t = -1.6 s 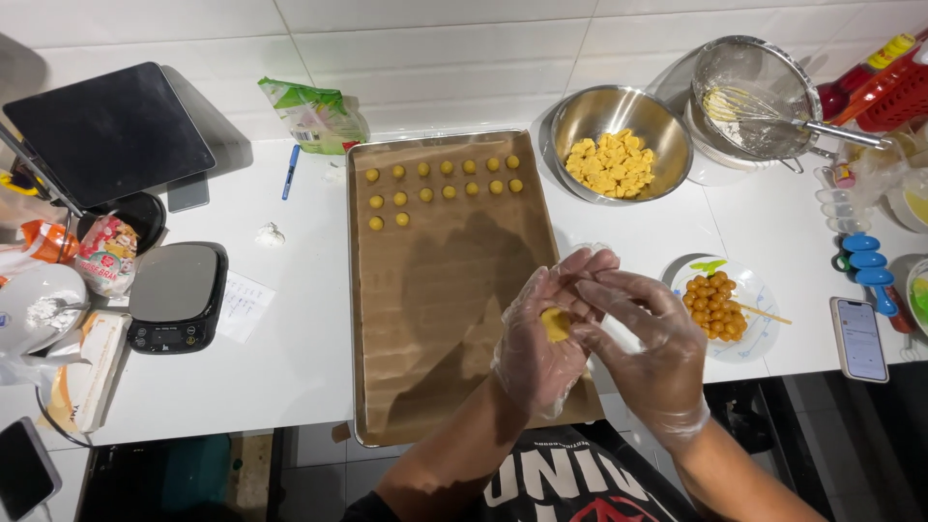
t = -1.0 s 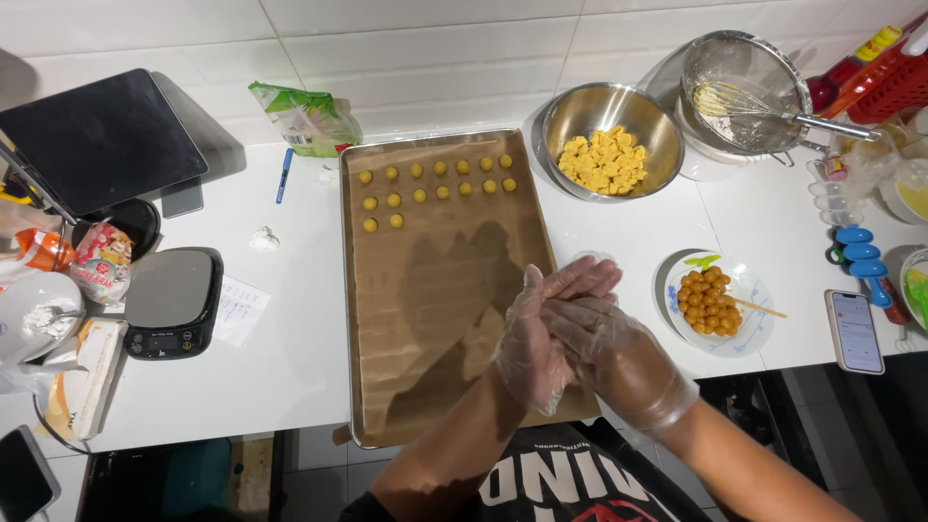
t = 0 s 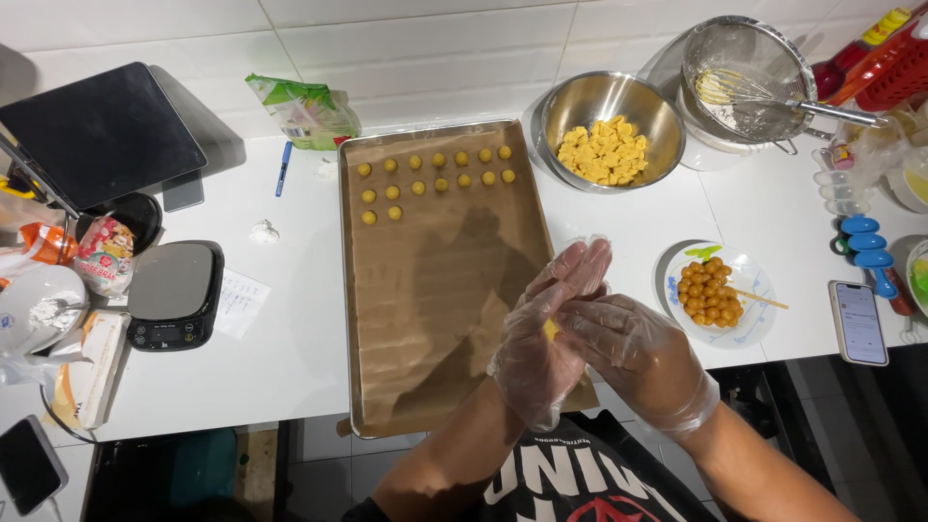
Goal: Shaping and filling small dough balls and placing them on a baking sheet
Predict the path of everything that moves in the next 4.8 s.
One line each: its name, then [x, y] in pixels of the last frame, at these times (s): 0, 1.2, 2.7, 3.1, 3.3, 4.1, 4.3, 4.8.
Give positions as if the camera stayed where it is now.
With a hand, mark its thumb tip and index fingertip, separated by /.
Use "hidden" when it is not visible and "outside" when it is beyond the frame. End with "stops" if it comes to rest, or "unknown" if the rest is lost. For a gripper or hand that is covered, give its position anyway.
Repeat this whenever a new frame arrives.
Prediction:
yellow dough portion: [550, 331] [547, 331] [552, 346] [551, 338] [545, 343] [539, 339] [543, 349] [543, 360]
small yellow dough scrap: hidden [586, 271] [590, 281] [586, 282] [583, 278] [575, 276] [582, 289] [591, 296]
left hand: [564, 288]/[584, 247] [532, 284]/[586, 251] [513, 294]/[590, 262] [517, 289]/[582, 264] [515, 287]/[578, 258] [501, 286]/[574, 258] [505, 289]/[582, 268] [508, 296]/[590, 283]
right hand: [567, 334]/[561, 322] [594, 316]/[637, 240] [558, 351]/[574, 302] [537, 349]/[567, 306] [542, 336]/[557, 300] [570, 354]/[588, 298] [576, 333]/[581, 310] [560, 342]/[561, 345]

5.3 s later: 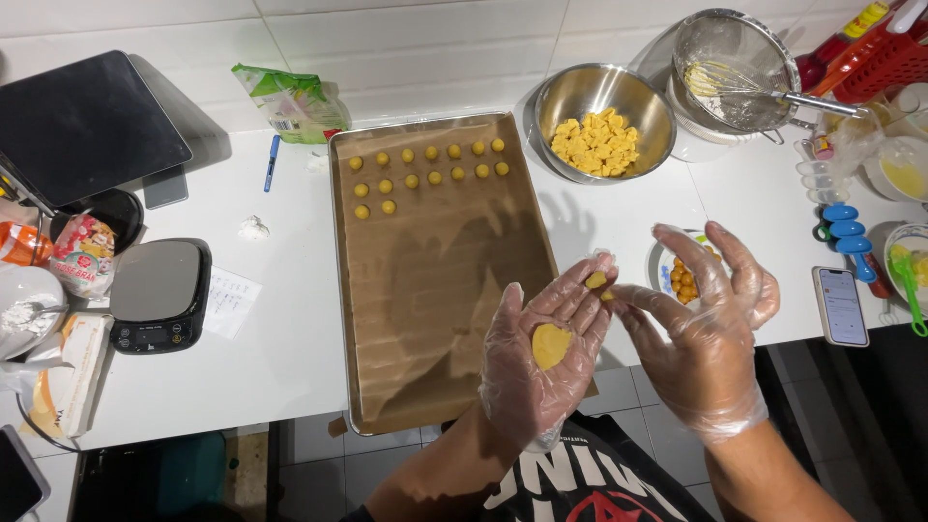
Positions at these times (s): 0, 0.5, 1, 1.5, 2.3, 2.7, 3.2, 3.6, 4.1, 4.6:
yellow dough portion: [550, 345] [552, 340] [554, 345] [557, 340] [575, 336] [590, 329] [587, 332] [579, 337] [575, 344] [603, 320]
small yellow dough scrap: [596, 280] [597, 278] [611, 290] [606, 292] [576, 280] [587, 273] [582, 275] [575, 280] [570, 286] [605, 268]
wooden skewer: [751, 284] [751, 284] [751, 284] [751, 284] [719, 288] [718, 280] [707, 285] [706, 277] stops
left hand: [512, 283]/[599, 258] [513, 277]/[597, 255] [539, 284]/[610, 270] [537, 281]/[596, 270] [550, 296]/[562, 262] [557, 294]/[578, 256] [555, 296]/[572, 257] [546, 304]/[565, 264] [540, 312]/[561, 271] [577, 289]/[595, 254]
right hand: [614, 295]/[619, 300] [627, 300]/[660, 263] [562, 334]/[559, 309] [656, 333]/[662, 306] [741, 315]/[730, 294] [734, 286]/[725, 283] [724, 287]/[715, 287] [724, 270]/[710, 281] [716, 277]/[705, 289] [714, 278]/[711, 283]

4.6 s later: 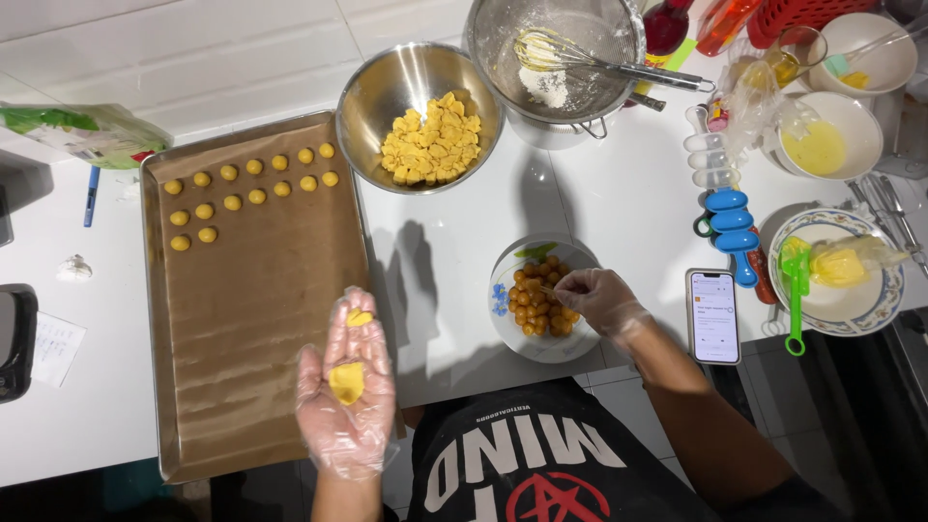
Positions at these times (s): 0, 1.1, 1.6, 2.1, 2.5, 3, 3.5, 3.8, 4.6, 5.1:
yellow dough portion: [347, 381] [444, 354] [438, 358] [443, 369] [460, 377] [459, 372] [460, 374] [457, 378] [438, 395] [443, 385]
small yellow dough scrap: [360, 318] [481, 283] [471, 287] [476, 297] [485, 311] [496, 328] [506, 327] [469, 351] hidden hidden
orange filling ball: hidden [450, 348] [440, 354] [444, 364] [461, 374] [460, 369] [461, 370] [459, 374] hidden hidden
wooden skewer: [550, 291] hidden hidden [566, 304] stops
left hand: [315, 349]/[346, 302] [407, 300]/[469, 263] [400, 305]/[460, 266] [402, 315]/[470, 274] [418, 323]/[479, 284] [418, 323]/[477, 284] [422, 325]/[475, 289] [419, 326]/[469, 292] [404, 335]/[463, 284] [381, 344]/[431, 274]
right hand: [557, 293]/[555, 298] [515, 353]/[466, 339] [571, 341]/[538, 310] [575, 278]/[577, 260] [505, 314]/[472, 299] [503, 330]/[495, 320] [506, 331]/[495, 308] [483, 355]/[466, 338] [466, 430]/[435, 389] [496, 381]/[479, 324]

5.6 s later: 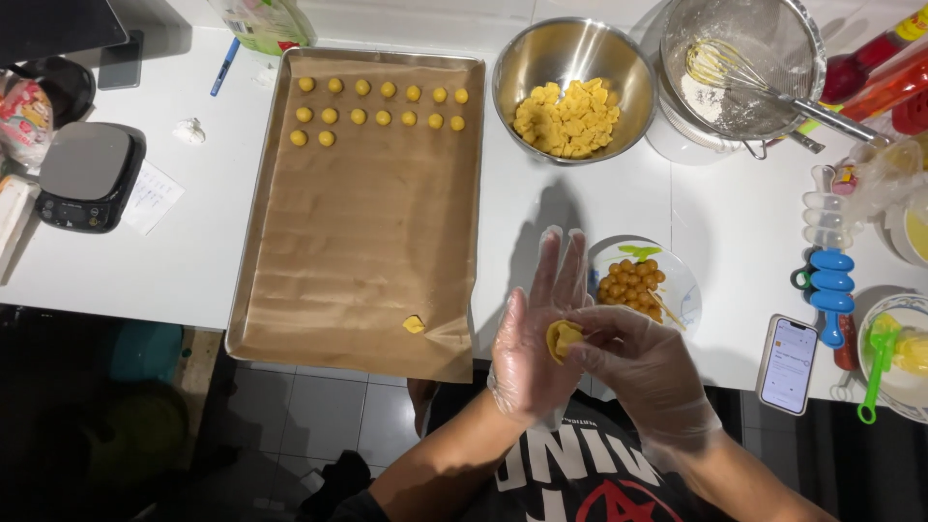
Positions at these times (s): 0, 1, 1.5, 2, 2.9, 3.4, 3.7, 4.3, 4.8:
yellow dough portion: [563, 341] [482, 302] [483, 299] [484, 299] [500, 299] [506, 296] [504, 298] [508, 302] [506, 311]
left hand: [518, 290]/[556, 235] [475, 325]/[475, 283] [488, 311]/[478, 287] [481, 294]/[485, 275] [498, 301]/[507, 287] [503, 312]/[499, 286] [501, 314]/[498, 287] [502, 308]/[502, 274] [494, 305]/[512, 286]
right hand: [569, 353]/[566, 323] [465, 313]/[478, 289] [464, 301]/[479, 287] [507, 292]/[499, 281] [503, 320]/[517, 296] [504, 309]/[515, 290] [507, 306]/[509, 289] [516, 294]/[511, 286] [523, 320]/[535, 296]

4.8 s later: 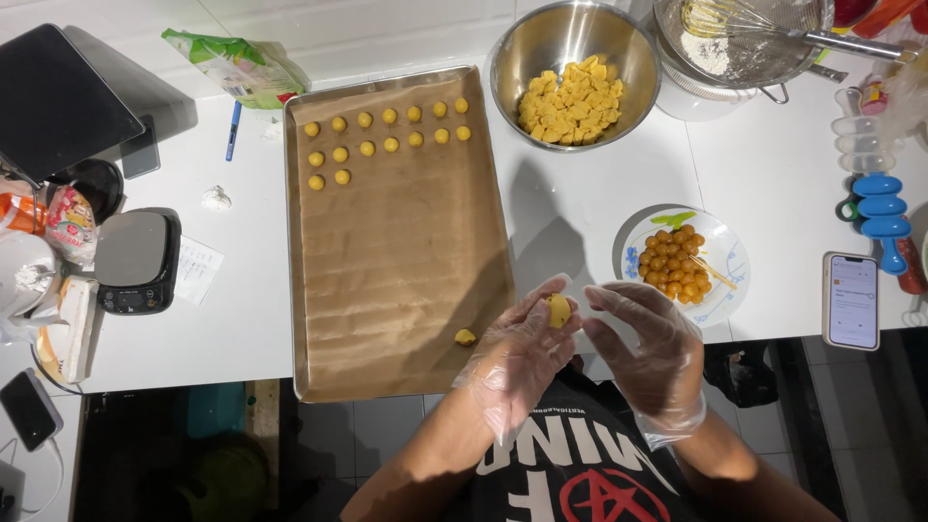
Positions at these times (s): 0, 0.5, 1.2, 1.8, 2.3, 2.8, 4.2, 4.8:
yellow dough portion: [558, 310] [561, 308] [567, 319] [578, 301] [552, 320] [561, 329] stops
left hand: [546, 307]/[558, 284] [552, 318]/[559, 289] [556, 317]/[565, 289] [563, 314]/[574, 294] [571, 337]/[546, 295] [568, 340]/[553, 303] [577, 340]/[562, 304] [575, 348]/[556, 301]
right hand: [581, 317]/[588, 292] [572, 329]/[574, 315] [601, 322]/[599, 289] [591, 315]/[589, 290] [581, 336]/[588, 303] [581, 334]/[579, 317] [600, 338]/[606, 312] [589, 341]/[566, 328]

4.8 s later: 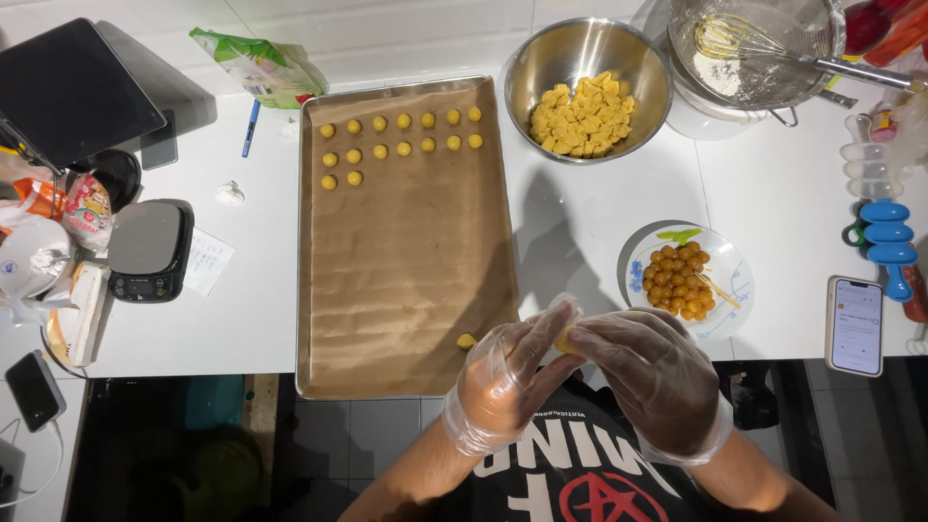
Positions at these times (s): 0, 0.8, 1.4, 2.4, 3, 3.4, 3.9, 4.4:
yellow dough portion: [566, 339] [573, 341] [581, 326] [578, 329] [566, 339] [557, 345] [547, 352] [541, 351]
left hand: [579, 356]/[563, 307] [579, 355]/[566, 309] [573, 341]/[569, 315] [580, 342]/[575, 325] [518, 276]/[565, 253] [521, 275]/[580, 250] [537, 286]/[593, 266] [515, 305]/[553, 257]
right hand: [593, 349]/[572, 335] [617, 334]/[601, 311] [599, 334]/[588, 305] [585, 348]/[582, 315] [539, 335]/[525, 320] [542, 347]/[520, 331] [550, 361]/[537, 346] [541, 355]/[542, 340]

